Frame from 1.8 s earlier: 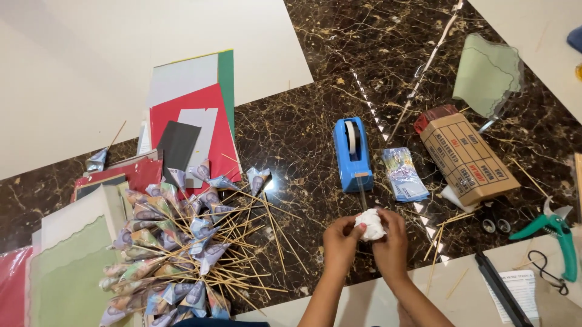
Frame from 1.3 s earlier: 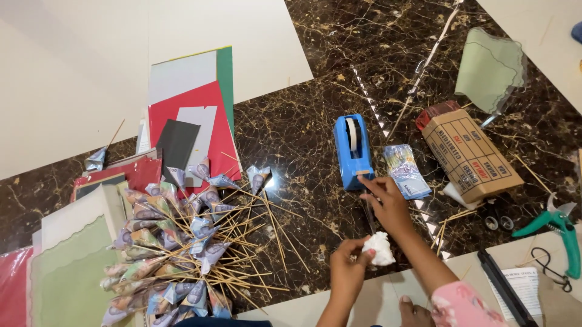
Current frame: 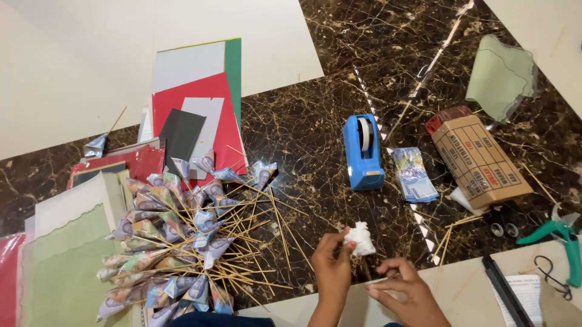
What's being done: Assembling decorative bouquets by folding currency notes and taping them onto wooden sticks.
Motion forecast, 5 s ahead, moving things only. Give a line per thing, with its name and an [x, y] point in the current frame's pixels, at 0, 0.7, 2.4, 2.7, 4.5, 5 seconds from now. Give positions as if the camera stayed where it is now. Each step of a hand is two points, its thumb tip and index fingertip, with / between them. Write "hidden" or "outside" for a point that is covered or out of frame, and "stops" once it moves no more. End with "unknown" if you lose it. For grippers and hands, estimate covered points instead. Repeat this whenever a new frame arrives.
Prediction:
crumpled white wad: [360, 240] [387, 264] hidden hidden hidden hidden
left hand: [351, 245]/[351, 234] [371, 273]/[380, 259] [313, 294]/[303, 285] [319, 295]/[306, 287] unknown
right hand: [372, 294]/[369, 293] [400, 262]/[379, 259] unknown

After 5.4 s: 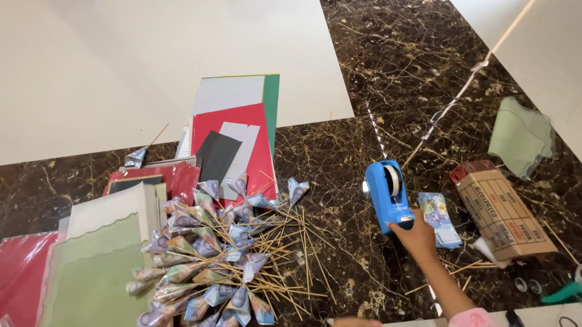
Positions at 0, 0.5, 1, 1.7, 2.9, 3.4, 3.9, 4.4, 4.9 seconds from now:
stack of blue banknotes: [439, 220] [439, 220] [435, 217] [429, 217] [396, 276] [396, 276] [374, 285] [376, 305] outside
small bunch of bare wooden sticks: [310, 252] [310, 252] [310, 252] [310, 252] [304, 248] [335, 236] [341, 251] stops
right hand: [390, 222]/[410, 212] [382, 234]/[405, 215] [420, 224]/[458, 230] [429, 239]/[446, 214] [303, 245]/[319, 214] [351, 250]/[352, 237] [372, 264]/[374, 247] [412, 294]/[425, 272] [425, 282]/[430, 276]

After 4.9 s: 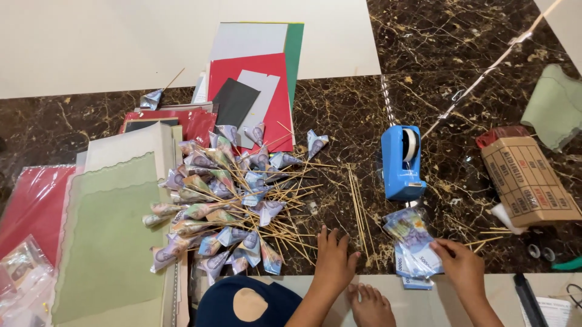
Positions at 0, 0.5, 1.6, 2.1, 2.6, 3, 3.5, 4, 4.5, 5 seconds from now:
blue banknote in clear sleeve: [415, 238] [413, 240] [373, 247] [385, 250] [383, 259] [378, 266] [373, 270] [375, 274] stops
left hand: [356, 255]/[346, 237] [364, 261]/[359, 246] [358, 248]/[363, 238] [370, 254]/[363, 237] [369, 256]/[375, 253] [367, 265]/[364, 247] [366, 270]/[366, 264] [366, 264]/[367, 265] [365, 271]/[362, 258] [363, 274]/[362, 265]
right hand: [433, 248]/[439, 243] [432, 246]/[435, 243] [402, 247]/[399, 233] [403, 244]/[404, 241] [388, 256]/[388, 243] [384, 266]/[380, 243] [375, 268]/[377, 242] [379, 270]/[375, 250] stops

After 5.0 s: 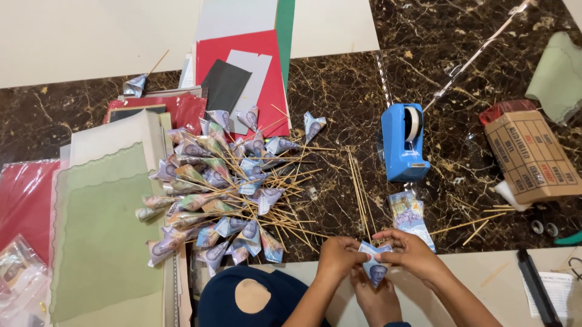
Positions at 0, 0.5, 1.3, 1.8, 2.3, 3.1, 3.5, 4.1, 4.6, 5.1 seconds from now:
blue banknote in clear sleeve: [375, 263] [377, 235] [366, 236] [365, 241] [366, 242] [364, 241] [362, 240] [367, 248] stops
small piece of clear tape: hidden hidden hidden hidden hidden [416, 171] [417, 192] hidden hidden hidden
left hand: [364, 260]/[363, 251] [385, 252]/[383, 252] [362, 239]/[367, 238] [360, 233]/[364, 231] [356, 238]/[361, 236] [353, 236]/[359, 234] [351, 236]/[357, 234] [358, 240]/[364, 239] [359, 241]/[366, 240] [374, 252]/[373, 246]
right hand: [380, 259]/[374, 239] [383, 239]/[383, 227] [380, 246]/[385, 228] [380, 236]/[375, 230] [417, 162]/[418, 162] [416, 178]/[417, 176] [419, 187]/[422, 187] [375, 236]/[353, 206] [366, 242]/[350, 214] [375, 246]/[357, 218]

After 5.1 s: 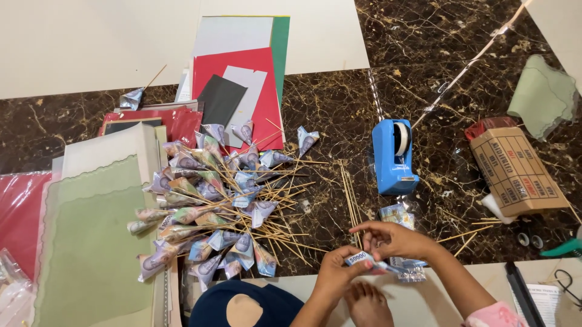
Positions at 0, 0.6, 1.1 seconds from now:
blue banknote in clear sleeve: [366, 262] [300, 199] [300, 199]
left hand: [369, 265]/[368, 259] [313, 223]/[287, 212] [374, 258]/[370, 248]
right hand: [370, 259]/[351, 231] [408, 249]/[424, 228] [417, 241]/[422, 238]

